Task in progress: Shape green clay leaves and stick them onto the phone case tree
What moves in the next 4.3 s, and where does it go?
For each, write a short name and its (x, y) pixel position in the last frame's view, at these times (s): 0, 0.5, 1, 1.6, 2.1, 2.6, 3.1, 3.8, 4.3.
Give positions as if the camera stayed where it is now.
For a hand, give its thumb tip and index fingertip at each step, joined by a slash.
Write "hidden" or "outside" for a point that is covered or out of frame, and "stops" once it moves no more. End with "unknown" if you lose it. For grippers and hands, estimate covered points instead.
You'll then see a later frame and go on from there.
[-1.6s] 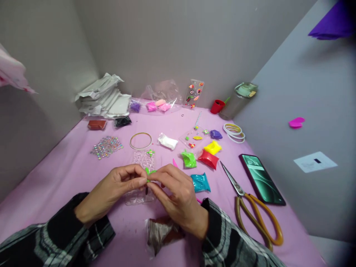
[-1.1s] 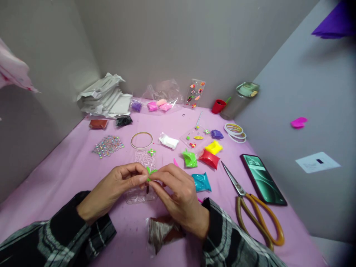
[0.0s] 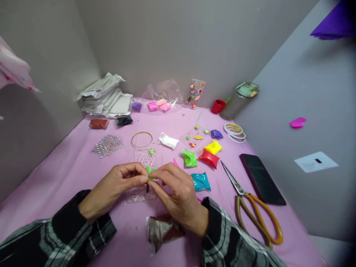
left hand: (149, 177)/(145, 182) (150, 176)/(147, 182) (149, 175)/(146, 181) (149, 176)/(155, 180) (150, 178)/(149, 181) stops

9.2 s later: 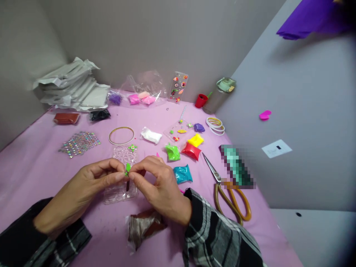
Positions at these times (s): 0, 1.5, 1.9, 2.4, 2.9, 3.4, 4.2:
left hand: (128, 173)/(123, 179) (128, 176)/(127, 177) (127, 175)/(128, 178) (125, 168)/(121, 183) (124, 168)/(126, 172) (121, 163)/(120, 177) (126, 169)/(126, 175)

